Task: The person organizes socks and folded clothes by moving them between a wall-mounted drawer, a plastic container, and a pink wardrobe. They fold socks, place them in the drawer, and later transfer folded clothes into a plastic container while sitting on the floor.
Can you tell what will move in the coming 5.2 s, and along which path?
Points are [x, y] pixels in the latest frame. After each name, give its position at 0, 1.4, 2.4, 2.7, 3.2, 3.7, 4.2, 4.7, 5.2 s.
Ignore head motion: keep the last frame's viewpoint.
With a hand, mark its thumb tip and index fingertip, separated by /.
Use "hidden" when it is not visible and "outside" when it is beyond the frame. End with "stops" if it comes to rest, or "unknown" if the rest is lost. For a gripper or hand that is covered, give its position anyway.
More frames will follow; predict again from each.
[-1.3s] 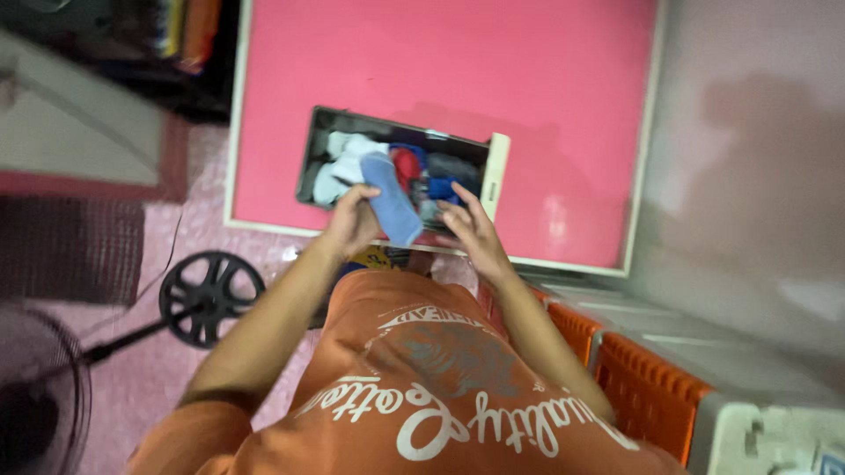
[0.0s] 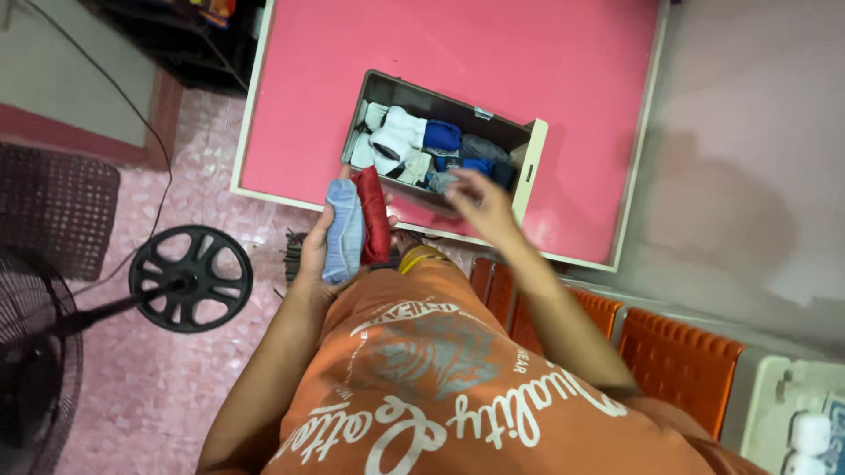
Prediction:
light blue rolled socks: [342, 231] [414, 251] [371, 280] [366, 276] [355, 269] [352, 254] [386, 234] [336, 205] [327, 209]
red rolled garment: [374, 214] [389, 204] hidden hidden hidden hidden hidden hidden hidden
heather grey rolled socks: [442, 183] [435, 203] [384, 244] [382, 241] [371, 234] [369, 218] [399, 202] [357, 172] [350, 116]
blue rolled garment with black label: [477, 166] [403, 178] [397, 227] [395, 227] [387, 217] [383, 204] [379, 163] [375, 114] [394, 133]
royal blue rolled garment: [442, 136] [442, 136] [442, 136] [442, 136] [432, 144] [511, 96] [453, 169] [416, 115] [295, 144]
pale grey rolled garment with red label: hidden hidden [467, 148] [472, 146] [482, 143] [495, 139] [455, 155] [399, 176] [372, 121]
dark grey rolled socks: [483, 148] [483, 148] [428, 179] [438, 184] [438, 184] [438, 184] hidden hidden hidden
left hand: [325, 206]/[349, 174] [420, 240]/[408, 217] [362, 265]/[360, 232] [358, 262]/[359, 229] [347, 254]/[350, 226] [345, 240]/[349, 213] [373, 214]/[388, 194] [309, 179]/[355, 143] [297, 152]/[353, 144]
right hand: [451, 195]/[451, 173] [446, 213]/[438, 160] [430, 180]/[442, 163] [433, 161]/[429, 139] [426, 165]/[452, 137] [501, 121]/[505, 133] [443, 200]/[442, 166] [424, 145]/[408, 126] [311, 178]/[347, 122]

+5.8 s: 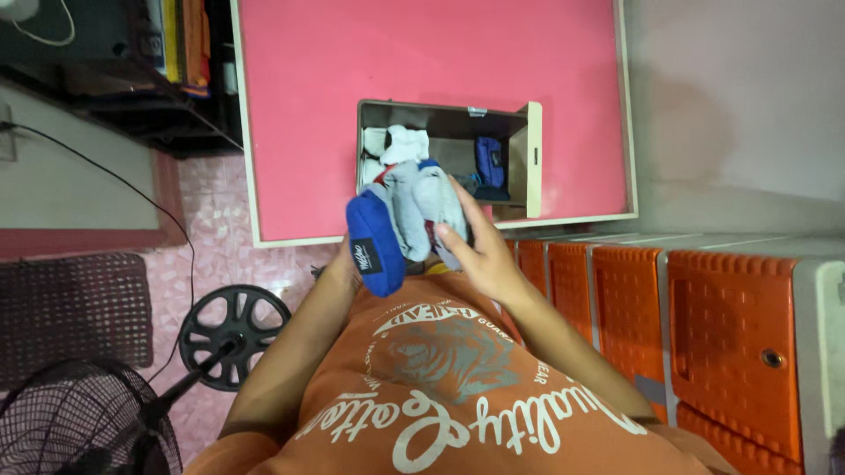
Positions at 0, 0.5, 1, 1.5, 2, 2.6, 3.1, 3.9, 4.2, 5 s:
light blue rolled socks: [399, 234] [425, 228] [442, 194] [444, 209] [455, 198] [656, 348] outside outside stops
red rolled garment: [384, 174] [442, 173] [443, 144] [449, 156] [488, 139] [761, 342] outside outside outside hidden
heather grey rolled socks: [408, 211] [477, 175] [483, 147] [492, 176] [524, 180] [758, 404] outside outside hidden hidden
blue rolled garment with black label: [428, 166] hidden hidden hidden [530, 154] [743, 360] outside outside outside hidden
royal blue rolled garment: [375, 243] [470, 231] [507, 176] [528, 183] [577, 211] [774, 469] outside outside outside outside
pale grey rolled garment with red label: [442, 214] [496, 211] [508, 155] [529, 164] [551, 174] [747, 411] outside outside outside hidden
left hand: [358, 191]/[406, 182] [443, 227]/[451, 200] [465, 179]/[452, 163] [473, 194]/[454, 172] [474, 186]/[480, 168] [731, 389]/[738, 367] outside outside outside [611, 284]/[622, 265]
right hand: [439, 228]/[447, 178] [495, 237]/[519, 171] [505, 184]/[521, 128] [527, 191]/[520, 148] [557, 207]/[595, 157] [749, 438]/[823, 458] outside outside outside [668, 304]/[727, 281]

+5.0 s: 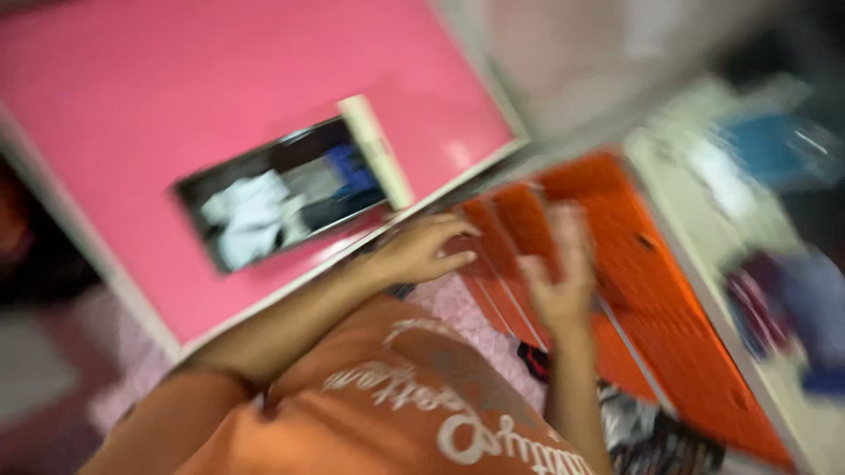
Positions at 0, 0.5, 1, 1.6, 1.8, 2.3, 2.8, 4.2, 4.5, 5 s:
dark grey rolled socks: [323, 211] [316, 206] [317, 177] [318, 166] [319, 162] [298, 183] [347, 241] [417, 203] [410, 215] [390, 199]
dark navy rolled socks: [363, 201] [363, 201] [347, 185] [324, 154] [321, 160] [251, 165] stops
violet-blue rolled garment: [349, 168] [349, 168] [349, 168] [349, 168] [349, 168] [349, 168] [349, 168] [340, 186] [347, 171] [325, 179]
blue striped rolled socks: hidden [311, 189] [311, 189] [311, 189] [311, 189] [311, 189] [311, 189] [358, 203] [336, 154] [352, 165]
left hand: [468, 258]/[474, 233] [321, 218]/[320, 195] [335, 198]/[316, 177] [339, 217]/[354, 160] [334, 212]/[335, 168] [312, 182]/[306, 166] [345, 223]/[353, 229] [348, 185]/[346, 191] [354, 179]/[349, 170] [331, 183]/[328, 175]
right hand: [521, 255]/[556, 209] [352, 246]/[343, 204] [377, 224]/[374, 193] [402, 232]/[398, 198] [405, 240]/[404, 207] [392, 237]/[390, 209] [353, 216]/[350, 214] [439, 207]/[430, 200] [427, 223]/[423, 210] [403, 204]/[398, 193]

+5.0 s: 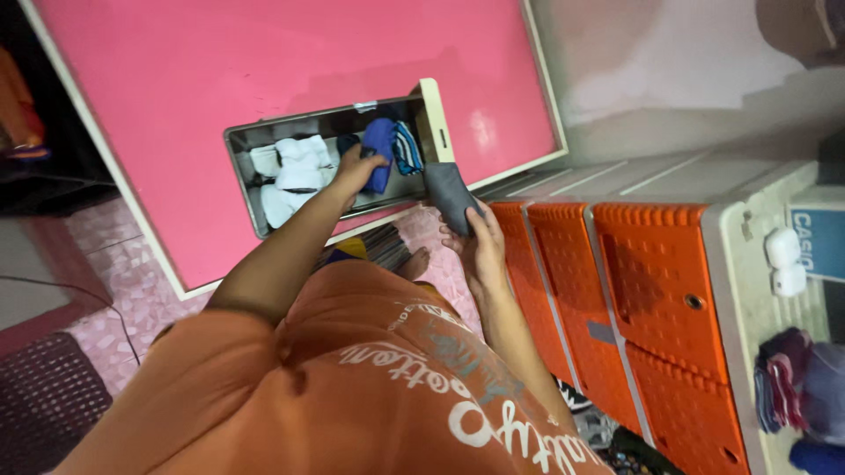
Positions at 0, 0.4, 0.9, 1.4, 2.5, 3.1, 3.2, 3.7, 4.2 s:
dark grey rolled socks: [452, 198] [371, 201] [377, 174] [384, 147] stops
dark navy rolled socks: [347, 144] [347, 144] [347, 144] [347, 144] [365, 155] [368, 172] [376, 170] [416, 174] [403, 180]
violet-blue rolled garment: [378, 153] [331, 213] [371, 155] [409, 196] [478, 210] [500, 222] [501, 223] [510, 219] [506, 230]
left hand: [384, 160]/[381, 150] [332, 214]/[344, 206] [380, 156]/[383, 156] [412, 187]/[410, 194] [361, 175]/[370, 135] [356, 164]/[362, 156] [368, 161]/[367, 155] [404, 181]/[405, 172] [379, 143]/[372, 142]
right hand: [471, 210]/[464, 195] [382, 222]/[388, 205] [442, 205]/[442, 188] [424, 221]/[427, 200] [483, 221]/[480, 206] [506, 233]/[505, 218] [508, 233]/[506, 219] [516, 230]/[515, 214] [514, 241]/[514, 224]

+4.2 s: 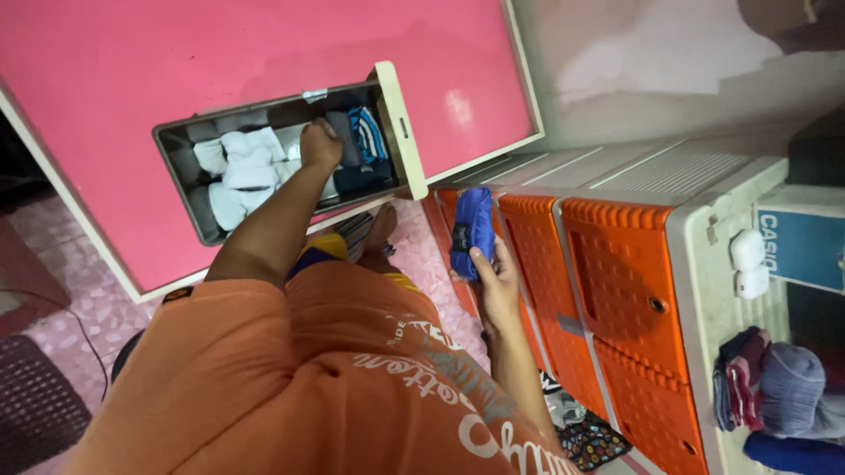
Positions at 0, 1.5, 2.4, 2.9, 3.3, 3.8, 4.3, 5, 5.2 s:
light blue rolled socks: [792, 389] [792, 389] [792, 389] [807, 413] outside [427, 296] [357, 137] stops
royal blue rolled garment: [795, 454] [795, 454] [803, 441] [667, 457] [681, 425] [517, 308] [525, 263] [463, 204] [401, 191]
violet-blue rolled garment: [471, 234] [376, 129] [384, 131] stops
left hand: [339, 138]/[331, 136] [385, 135]/[382, 133] [695, 443]/[692, 434] [788, 411]/outside [810, 403]/outside [412, 302]/[403, 261] [362, 141]/[340, 136] [405, 194]/[402, 179] [408, 192]/[404, 175]
right hand: [475, 250]/[477, 231] [472, 263]/[479, 235] [795, 453]/outside outside [687, 470]/[736, 447] [526, 354]/[541, 297] [520, 303]/[545, 253] [450, 224]/[477, 189] [400, 246]/[423, 195]

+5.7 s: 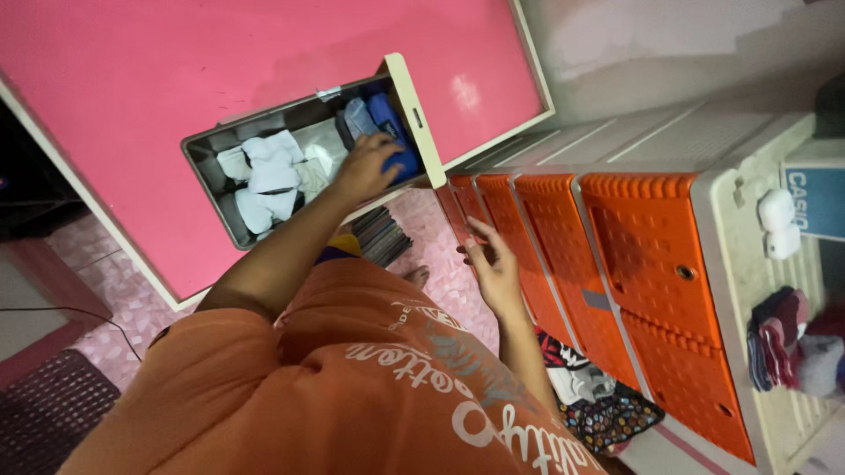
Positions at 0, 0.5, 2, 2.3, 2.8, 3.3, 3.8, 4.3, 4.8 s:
light blue rolled socks: [359, 121] [361, 128] [372, 121] [381, 116] [387, 131] stops
heather grey rolled socks: [820, 364] [820, 364] [820, 364] [820, 364] [820, 364] outside outside [607, 318] [512, 248]
pale grey rolled garment with red label: outside outside outside outside outside outside outside [621, 298] [386, 168]
left hand: [396, 170]/[399, 150] [367, 139]/[346, 128] [369, 138]/[356, 126] [387, 135]/[352, 110] [729, 336]/[751, 322] [837, 395]/outside outside [627, 315]/[628, 280] [378, 166]/[375, 161]
right hand: [468, 243]/[470, 221] [472, 241]/[470, 219] [501, 263]/[499, 240] [548, 280]/[553, 253] [739, 377]/[765, 360] [779, 466]/[801, 458] outside [614, 340]/[636, 301] [514, 261]/[517, 227]

